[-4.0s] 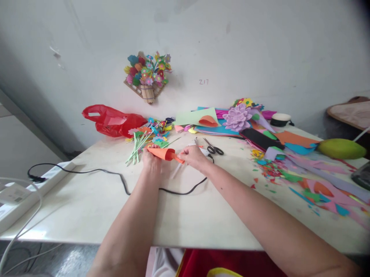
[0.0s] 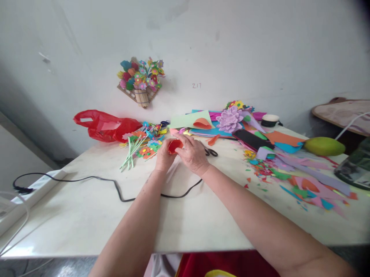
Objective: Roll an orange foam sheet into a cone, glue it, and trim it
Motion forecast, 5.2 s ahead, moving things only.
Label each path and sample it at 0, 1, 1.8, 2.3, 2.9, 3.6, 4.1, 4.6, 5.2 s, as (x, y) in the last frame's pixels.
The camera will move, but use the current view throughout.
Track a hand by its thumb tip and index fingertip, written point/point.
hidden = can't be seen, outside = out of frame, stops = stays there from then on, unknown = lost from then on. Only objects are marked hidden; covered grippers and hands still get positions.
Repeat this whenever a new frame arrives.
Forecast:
white hot glue gun: (176, 162) (176, 162) (176, 162) (176, 162) (188, 152) (187, 148) (195, 132) stops
left hand: (178, 151)/(175, 141) (176, 150)/(172, 141) (171, 149)/(168, 147) (172, 148)/(171, 143) (177, 147)/(166, 142) (175, 147)/(166, 143) (176, 151)/(169, 144) (180, 153)/(174, 142) (175, 148)/(170, 141)
right hand: (179, 150)/(175, 152) (177, 152)/(177, 153) (174, 154)/(173, 156) (174, 154)/(173, 156) (196, 151)/(196, 149) (195, 149)/(194, 144) (187, 138)/(192, 141) (186, 146)/(187, 143) (185, 141)/(187, 139)

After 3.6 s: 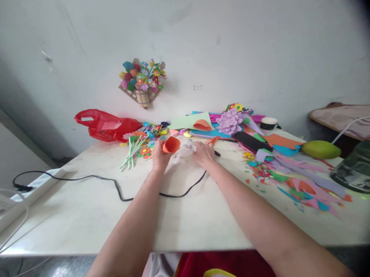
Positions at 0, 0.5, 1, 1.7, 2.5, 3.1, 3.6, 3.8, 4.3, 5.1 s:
orange foam cone: (171, 145) (175, 146) (178, 149) (172, 147) (168, 147) stops
white hot glue gun: (187, 148) (195, 133) (191, 134) (193, 134) (195, 140) stops
left hand: (176, 148)/(167, 144) (177, 152)/(169, 145) (180, 154)/(175, 142) (175, 149)/(171, 142) (170, 148)/(168, 141) (169, 148)/(167, 141) (168, 148)/(167, 141) (168, 148)/(167, 141) stops
right hand: (195, 150)/(194, 145) (188, 139)/(192, 142) (186, 147)/(188, 144) (185, 142)/(188, 140) (195, 147)/(197, 154) (194, 147)/(200, 157) (194, 148)/(199, 157) stops

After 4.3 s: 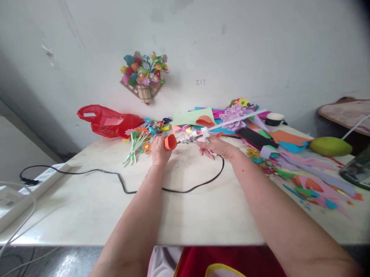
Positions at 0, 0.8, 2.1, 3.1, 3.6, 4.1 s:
white hot glue gun: (198, 136) (198, 136) (195, 137) (182, 152) stops
left hand: (172, 143)/(170, 137) (173, 143)/(169, 137) (171, 140)/(162, 134) (176, 144)/(171, 137) (178, 146)/(176, 138) (179, 146)/(176, 139)
right hand: (196, 143)/(203, 152) (195, 145)/(204, 151) (197, 146)/(197, 141) (186, 147)/(180, 141) (185, 148)/(181, 146) (186, 151)/(181, 148)

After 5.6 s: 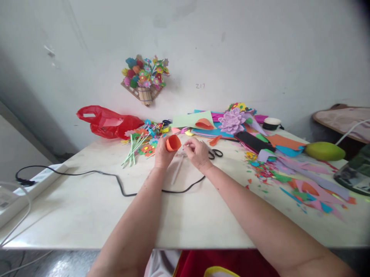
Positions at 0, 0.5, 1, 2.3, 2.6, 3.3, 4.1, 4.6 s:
orange foam cone: (173, 143) (174, 144) (176, 147) (179, 150) (180, 150) (182, 150) (178, 147) (175, 144)
left hand: (177, 146)/(172, 138) (175, 147)/(172, 138) (178, 149)/(174, 138) (184, 153)/(182, 144) (185, 152)/(181, 146) (185, 153)/(180, 147) (181, 149)/(176, 143) (184, 149)/(175, 142)
right hand: (184, 146)/(184, 147) (176, 152)/(175, 150) (183, 153)/(181, 157) (187, 155)/(184, 151) (186, 148)/(188, 142) (189, 146)/(185, 144) (190, 151)/(185, 142) (197, 154)/(194, 148)

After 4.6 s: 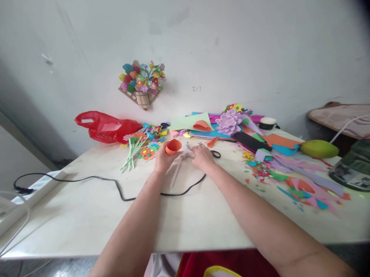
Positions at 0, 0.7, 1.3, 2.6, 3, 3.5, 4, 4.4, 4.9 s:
white hot glue gun: (187, 154) (198, 138) (203, 141) (195, 139) stops
left hand: (182, 152)/(172, 145) (179, 150)/(170, 143) (174, 151)/(169, 146) (177, 153)/(174, 147) (178, 153)/(174, 147) (178, 154)/(175, 147) (181, 155)/(176, 149) stops
right hand: (195, 156)/(192, 150) (196, 147)/(199, 146) (202, 150)/(203, 154) (185, 150)/(189, 147) stops

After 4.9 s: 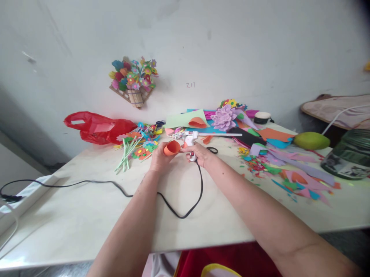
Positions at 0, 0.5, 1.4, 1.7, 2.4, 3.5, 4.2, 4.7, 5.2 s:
orange foam cone: (172, 148) (172, 149) (175, 150) (177, 150) (182, 140) (177, 148) (179, 150) (179, 148) (181, 147)
white hot glue gun: (189, 137) (189, 137) (189, 138) (192, 137) (197, 130) (182, 138) (197, 131) (203, 132) (200, 134)
left hand: (177, 153)/(171, 145) (177, 152)/(171, 146) (178, 154)/(174, 147) (180, 155)/(176, 141) (187, 148)/(187, 147) (180, 148)/(181, 149) (176, 147)/(178, 147) (176, 145)/(176, 144) (178, 144)/(177, 143)
right hand: (180, 149)/(181, 146) (180, 149)/(181, 146) (181, 150)/(185, 147) (183, 149)/(186, 144) (191, 140)/(191, 136) (183, 143)/(184, 141) (189, 138)/(192, 142) (200, 143)/(204, 148) (198, 146)/(201, 149)

